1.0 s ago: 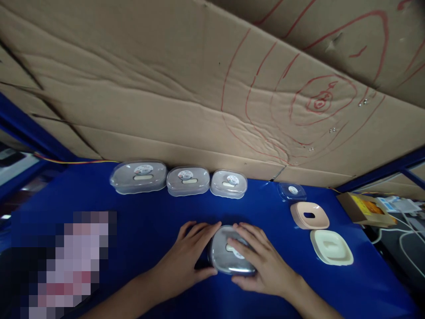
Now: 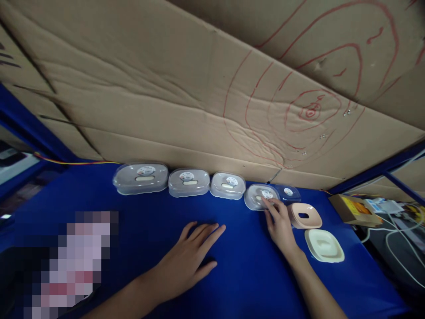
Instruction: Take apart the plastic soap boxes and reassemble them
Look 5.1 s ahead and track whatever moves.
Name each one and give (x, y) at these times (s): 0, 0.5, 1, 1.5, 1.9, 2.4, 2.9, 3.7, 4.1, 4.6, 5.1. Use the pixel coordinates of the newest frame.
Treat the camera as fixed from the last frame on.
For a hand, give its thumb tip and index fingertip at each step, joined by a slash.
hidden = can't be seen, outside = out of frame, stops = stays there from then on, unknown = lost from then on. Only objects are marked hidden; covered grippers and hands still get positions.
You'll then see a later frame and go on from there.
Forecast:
cream soap box base: (325, 245) (320, 242) (247, 241) (234, 240) (230, 251) (229, 265) (224, 248) (230, 242) (230, 243) (230, 244) (227, 241)
pink slotted soap tray: (305, 215) (305, 215) (305, 215) (294, 219) (254, 218) (251, 219) (244, 225) (231, 243) (231, 244) (232, 244) (229, 241)
left hand: (209, 257)/(227, 229) (210, 257)/(226, 229) (208, 259)/(228, 235) (209, 261)/(226, 244) (207, 263)/(224, 238) (209, 283)/(227, 248) (208, 264)/(219, 231) (211, 265)/(223, 232) (209, 262)/(223, 231) (210, 264)/(224, 231) (208, 260)/(221, 229)
right hand: (267, 211)/(261, 197) (315, 224)/(316, 223) (260, 261)/(255, 237) (278, 240)/(276, 221) (257, 231)/(253, 208) (254, 236)/(251, 210) (244, 248)/(246, 217) (233, 271)/(230, 230) (233, 272)/(231, 231) (236, 270)/(231, 233) (231, 270)/(227, 231)

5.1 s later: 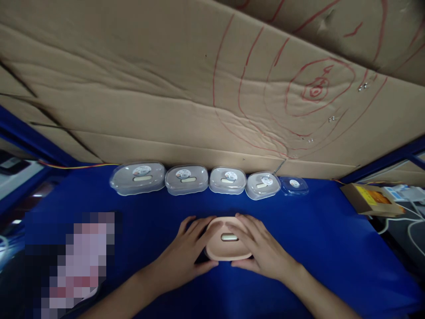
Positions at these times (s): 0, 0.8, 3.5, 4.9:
cream soap box base: (230, 237) (249, 251) (249, 251) hidden
clear lid with sticker: (294, 185) (293, 186) (283, 237) (248, 234)
left hand: (211, 257)/(222, 226) (213, 270)/(221, 237) (220, 277)/(226, 227) unknown
right hand: (234, 267)/(228, 228) (290, 194)/(297, 186) (280, 261)/(284, 221) (250, 264)/(245, 221)

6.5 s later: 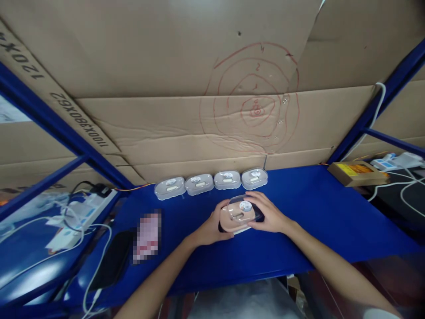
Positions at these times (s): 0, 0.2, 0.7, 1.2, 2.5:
clear lid with sticker: (244, 209) (240, 217) (239, 218) (240, 214) (239, 213)
right hand: (247, 224)/(243, 199) (245, 236)/(237, 210) (242, 237)/(237, 210) (243, 233)/(237, 207) (245, 220)/(240, 204)

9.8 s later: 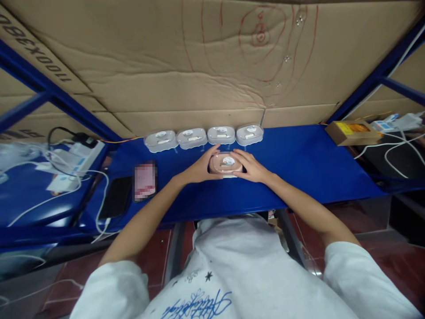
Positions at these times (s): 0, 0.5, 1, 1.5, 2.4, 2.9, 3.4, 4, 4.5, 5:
left hand: (225, 178)/(220, 146) (225, 182)/(219, 149) (225, 183)/(220, 151) (225, 181)/(223, 152) (225, 186)/(226, 157) (224, 186)/(223, 153) (224, 186)/(223, 155) (225, 184)/(225, 157) stops
right hand: (233, 174)/(229, 153) (233, 176)/(227, 153) (232, 177)/(226, 155) (233, 180)/(227, 156) (235, 185)/(229, 156) stops

